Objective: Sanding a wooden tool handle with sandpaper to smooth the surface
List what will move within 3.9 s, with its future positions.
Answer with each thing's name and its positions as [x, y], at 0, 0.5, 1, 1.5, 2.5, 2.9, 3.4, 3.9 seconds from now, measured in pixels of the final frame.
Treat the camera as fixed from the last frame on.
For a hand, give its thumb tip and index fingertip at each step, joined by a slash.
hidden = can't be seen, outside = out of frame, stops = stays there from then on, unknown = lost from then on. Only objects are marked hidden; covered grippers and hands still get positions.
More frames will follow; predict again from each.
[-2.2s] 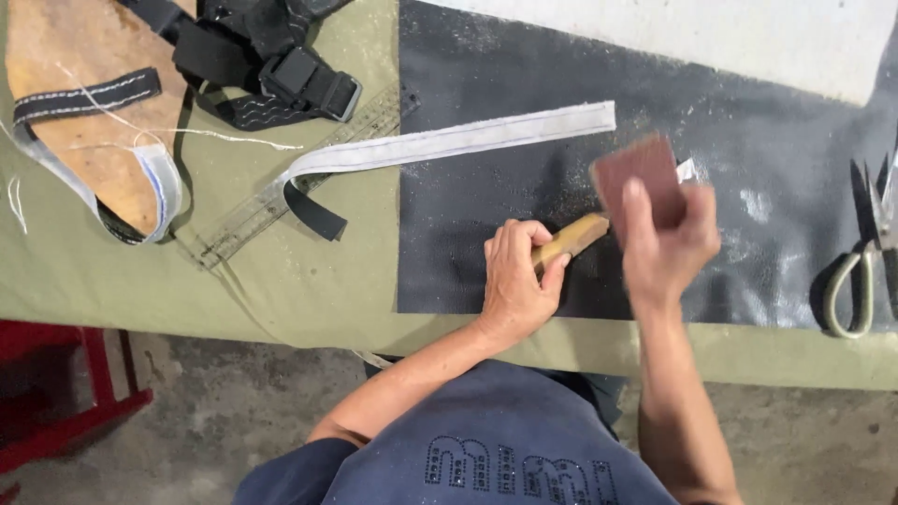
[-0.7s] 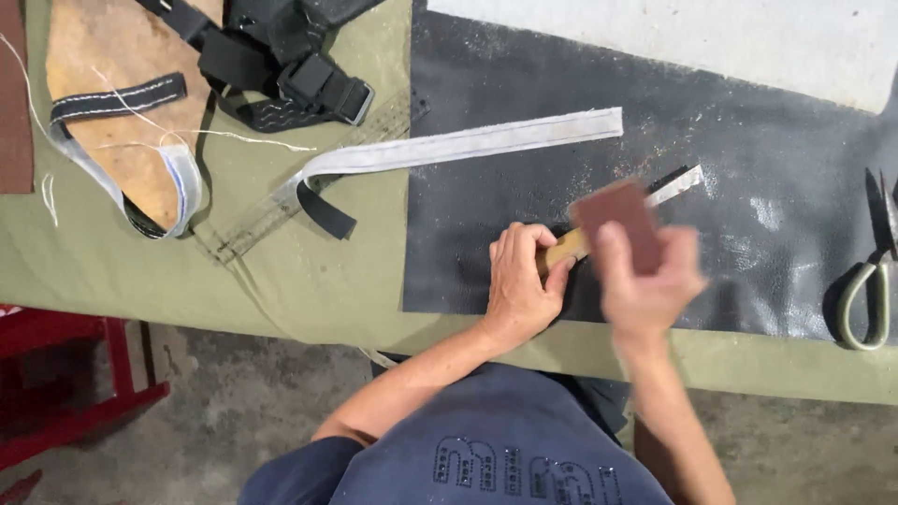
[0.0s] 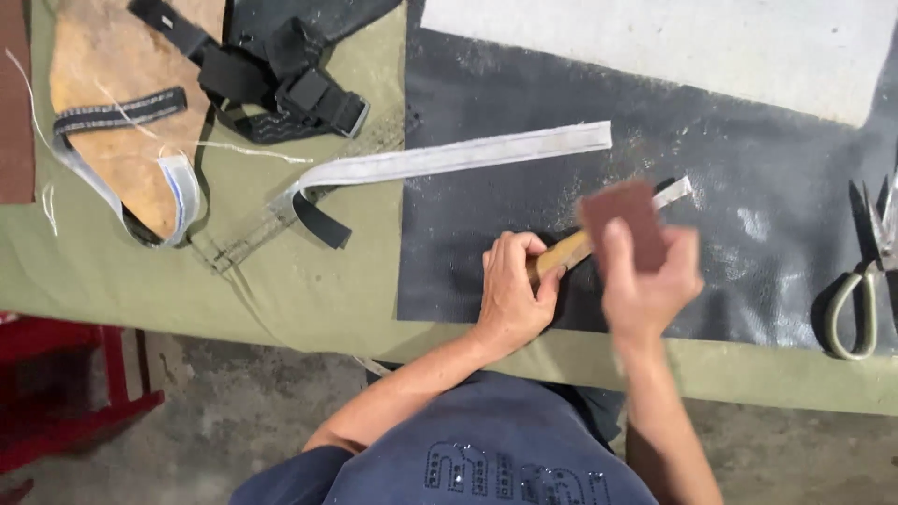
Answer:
reddish-brown sandpaper block: [622, 224] [593, 239] [630, 182] [617, 233] [633, 207] [611, 228] [596, 218] [647, 171]
wooden-handled knife: [578, 244] [551, 259] [591, 237] [570, 243] [588, 241] [576, 249] [573, 251] [613, 219]
right hand: [615, 223]/[645, 243] [583, 239]/[618, 255] [620, 183]/[651, 203] [607, 229]/[643, 248] [620, 205]/[657, 227] [608, 225]/[637, 244] [589, 219]/[622, 234] [636, 165]/[668, 184]

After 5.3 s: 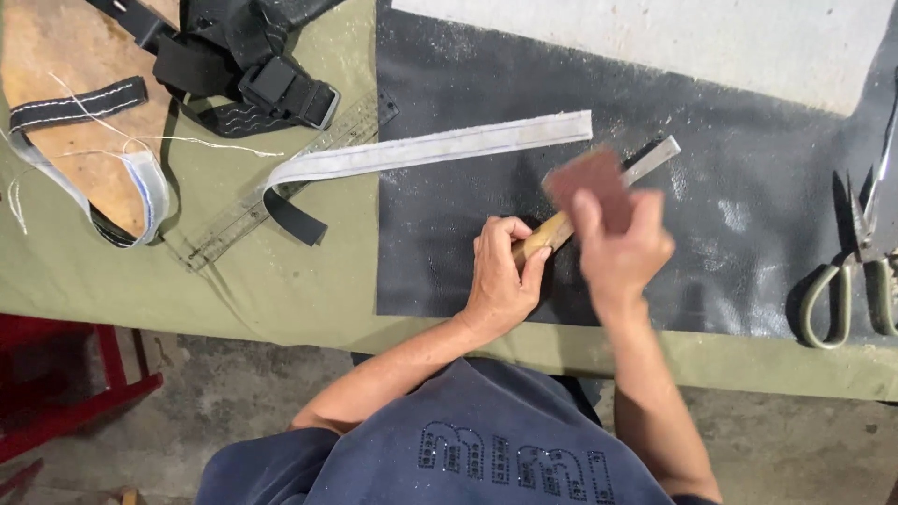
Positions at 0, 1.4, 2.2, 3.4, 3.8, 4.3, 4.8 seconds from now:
reddish-brown sandpaper block: [589, 191] [623, 259] [613, 244] [610, 274] [685, 219] [594, 276] [701, 227]
long thin tan strip: [558, 238] [578, 243] [563, 262] [638, 229] [596, 269] [646, 230] [555, 245]
left hand: [547, 252]/[527, 236] [553, 247]/[542, 222] [547, 276]/[552, 285] [551, 278]/[551, 300] [543, 308]/[541, 328] [548, 286]/[543, 307] [507, 293]/[521, 308]
right hand: [579, 195]/[622, 206] [636, 250]/[649, 259] [606, 248]/[623, 241] [594, 280]/[595, 260] [666, 209]/[686, 214] [570, 279]/[581, 261] [679, 231]/[699, 233]

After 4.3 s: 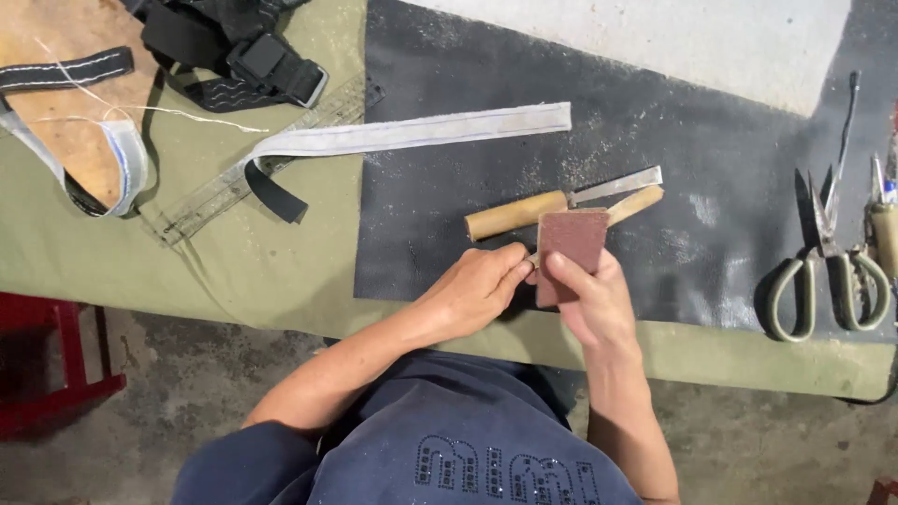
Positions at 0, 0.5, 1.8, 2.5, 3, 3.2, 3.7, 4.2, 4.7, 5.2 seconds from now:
reddish-brown sandpaper block: [571, 257] [673, 209] [578, 215] [592, 214] [581, 252] [546, 253] [655, 202] [615, 209] [589, 238] [618, 214]
long thin tan strip: [620, 209] [532, 220] [512, 254] [534, 244] [534, 212] [594, 209] [515, 216] [546, 242] [546, 250] [562, 235]
left hand: [525, 261]/[520, 285] [484, 268]/[498, 284] [456, 294]/[466, 315] [486, 280]/[496, 301] [478, 265]/[491, 280] [497, 274]/[502, 298] [469, 269]/[485, 285] [487, 281]/[493, 303] [513, 268]/[515, 291] [477, 286]/[485, 307]
right hand: [547, 260]/[558, 242] [652, 214]/[671, 215] [569, 207]/[573, 216] [580, 202]/[589, 196] [567, 256]/[573, 247] [529, 251]/[533, 238] [635, 208]/[650, 214] [601, 199]/[606, 195] [577, 233]/[587, 224] [606, 205]/[612, 199]

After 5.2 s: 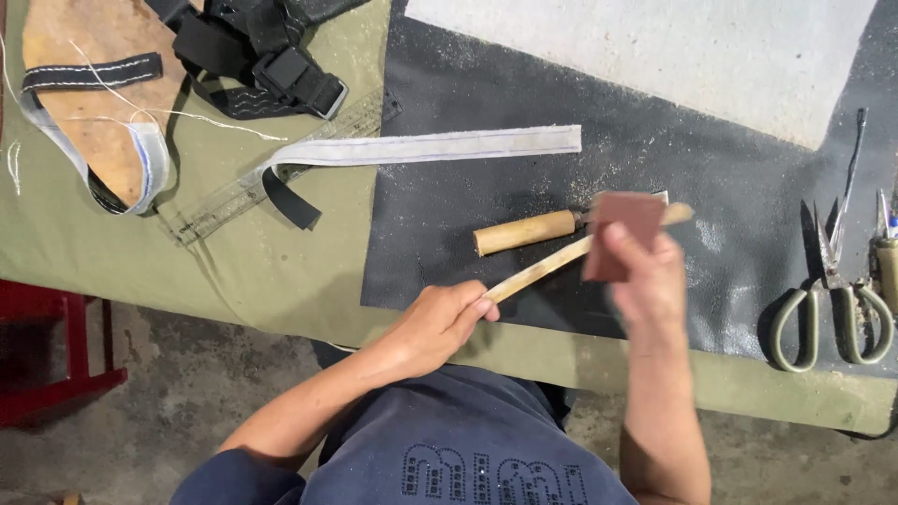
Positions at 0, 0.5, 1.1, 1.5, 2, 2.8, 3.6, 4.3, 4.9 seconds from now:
reddish-brown sandpaper block: [624, 236] [597, 285] [668, 215] [562, 288] [632, 224] [591, 257] [588, 275] [637, 240] [682, 227]
long thin tan strip: [568, 254] [570, 230] [570, 259] [556, 224] [553, 262] [553, 269] [626, 226] [590, 242] [592, 241]
left hand: [483, 300]/[490, 321] [501, 289]/[508, 310] [472, 318]/[479, 339] [490, 291]/[500, 311] [456, 322]/[462, 347] [486, 312]/[492, 335] [516, 304]/[525, 326] [502, 300]/[509, 324] [485, 300]/[496, 318]
right hand: [613, 226]/[619, 221] [582, 284]/[598, 273] [658, 200]/[664, 199] [552, 288]/[555, 277] [621, 211]/[625, 210] [580, 247]/[589, 240] [578, 268]/[585, 262] [633, 227]/[639, 239] [682, 219]/[679, 232]

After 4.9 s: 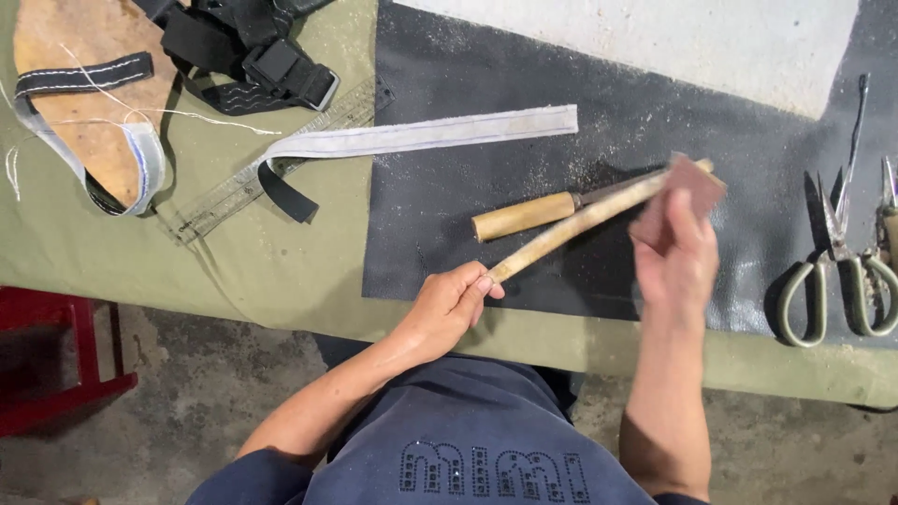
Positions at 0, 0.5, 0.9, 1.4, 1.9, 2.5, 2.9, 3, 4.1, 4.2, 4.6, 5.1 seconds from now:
reddish-brown sandpaper block: [681, 199] [652, 194] [548, 257] [586, 247] [661, 207] [553, 264] [606, 224] [660, 206] [562, 252] [531, 263] [569, 235] [544, 259]
long thin tan strip: [589, 217] [581, 207] [592, 204] [625, 195] [620, 207] [636, 199] [652, 184] [610, 208] [574, 166] [597, 169] [617, 183] [604, 173]
left hand: [484, 283]/[496, 301] [481, 287]/[493, 309] [498, 282]/[511, 303] [520, 278]/[527, 297] [498, 282]/[505, 304] [514, 277]/[516, 301] [498, 278]/[508, 298] [480, 279]/[490, 298] [489, 269]/[497, 288] [495, 269]/[496, 295] [485, 285]/[490, 308] [506, 273]/[503, 300]
right hand: [680, 191]/[678, 204] [645, 178]/[617, 214] [527, 247]/[535, 240] [569, 222]/[611, 231] [661, 201]/[661, 206] [532, 255]/[543, 253] [590, 221]/[603, 232] [651, 192]/[664, 209] [552, 259]/[571, 271] [519, 261]/[526, 252] [557, 227]/[566, 220] [532, 251]/[534, 238]

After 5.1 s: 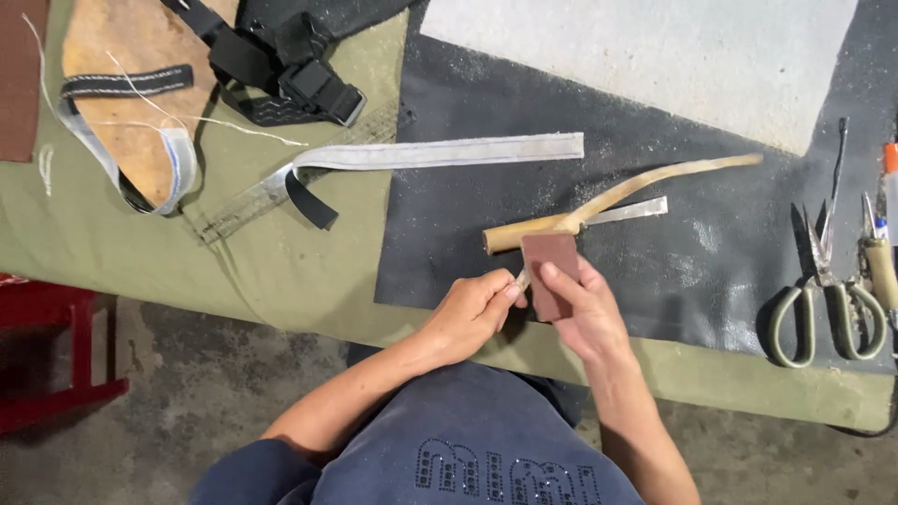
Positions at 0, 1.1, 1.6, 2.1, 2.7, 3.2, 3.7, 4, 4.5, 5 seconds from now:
reddish-brown sandpaper block: [551, 275] [669, 237] [706, 216] [593, 265] [549, 281] [579, 267] [671, 224] [570, 263] [549, 272] [541, 279]
long thin tan strip: [610, 196] [588, 181] [603, 210] [668, 216] [645, 191] [649, 201] [636, 192] [648, 190] [609, 144] [639, 173]
left hand: [516, 285]/[512, 310] [490, 285]/[500, 304] [482, 287]/[486, 308] [513, 287]/[519, 307] [516, 287]/[511, 303] [513, 282]/[515, 294] [480, 277]/[483, 286] [501, 283]/[506, 290] [505, 276]/[510, 284] [509, 277]/[512, 302]
right hand: [541, 267]/[542, 255] [687, 236]/[667, 289] [710, 209]/[705, 193] [589, 253]/[599, 257] [539, 272]/[542, 268] [580, 267]/[578, 268] [687, 220]/[678, 230] [561, 253]/[571, 254] [537, 267]/[543, 260] [530, 281]/[529, 268]

